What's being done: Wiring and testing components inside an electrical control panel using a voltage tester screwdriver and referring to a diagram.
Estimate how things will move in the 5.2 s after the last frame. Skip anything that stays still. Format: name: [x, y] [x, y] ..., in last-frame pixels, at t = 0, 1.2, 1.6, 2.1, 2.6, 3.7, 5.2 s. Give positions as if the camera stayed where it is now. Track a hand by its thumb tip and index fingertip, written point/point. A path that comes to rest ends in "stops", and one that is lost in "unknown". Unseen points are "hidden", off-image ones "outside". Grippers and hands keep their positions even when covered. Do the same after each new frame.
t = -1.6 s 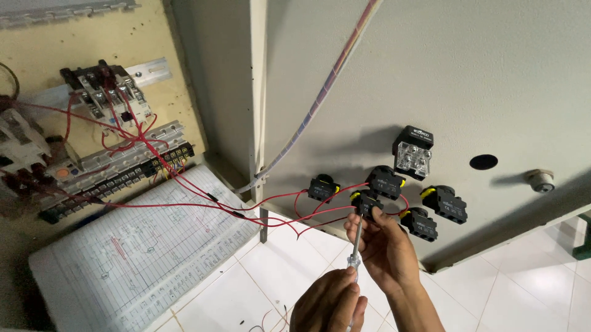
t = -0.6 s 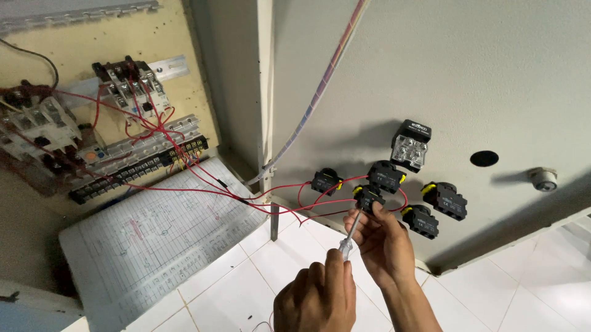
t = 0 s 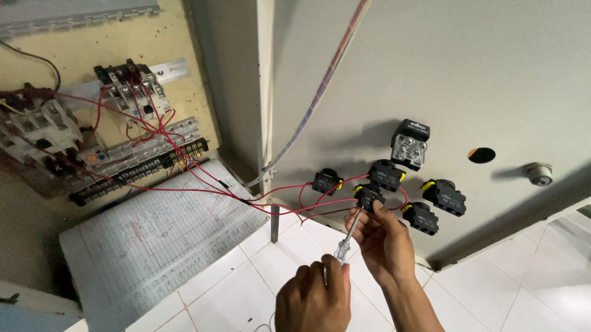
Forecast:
clear-handled voltage tester screwdriver: [344, 248] [351, 247] [363, 225] hidden hidden hidden hidden
left hand: [339, 261]/[326, 261] [351, 263]/[368, 237] [374, 278]/[361, 229] [369, 261]/[355, 220] [362, 251]/[362, 217] [370, 256]/[353, 217] unknown
right hand: [376, 203]/[361, 206] [377, 207]/[366, 218] [380, 207]/[370, 225] [381, 208]/[368, 215] [380, 209]/[377, 226] [377, 209]/[380, 238] [365, 257]/[353, 259]

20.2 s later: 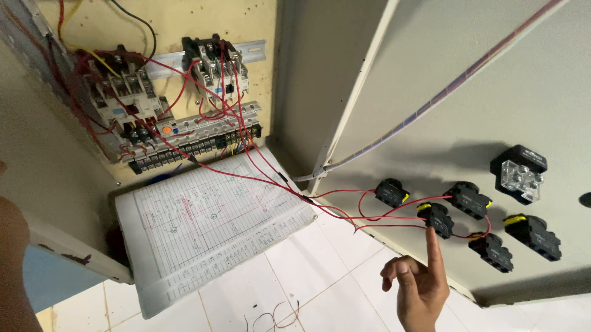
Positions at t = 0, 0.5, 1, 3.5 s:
right hand: [402, 264]/[434, 229] [403, 265]/[424, 232] [375, 246]/[403, 207] unknown

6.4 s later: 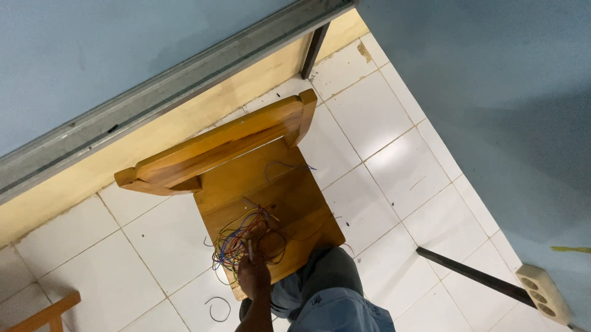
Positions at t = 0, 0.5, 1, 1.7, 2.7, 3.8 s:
clear-handled voltage tester screwdriver: [250, 252] [226, 236] [227, 218] [268, 208] [269, 183] [429, 218]
tangled bundle of coloured wires: [242, 242] [254, 237] [277, 252] stops
loose piece of red wire: hidden hidden hidden [316, 261] [300, 242] [440, 292]
left hand: [256, 250]/[255, 261] [236, 231]/[234, 239] [258, 219]/[256, 231] [307, 204]/[308, 221] [289, 170]/[288, 191] [460, 209]/[462, 233]

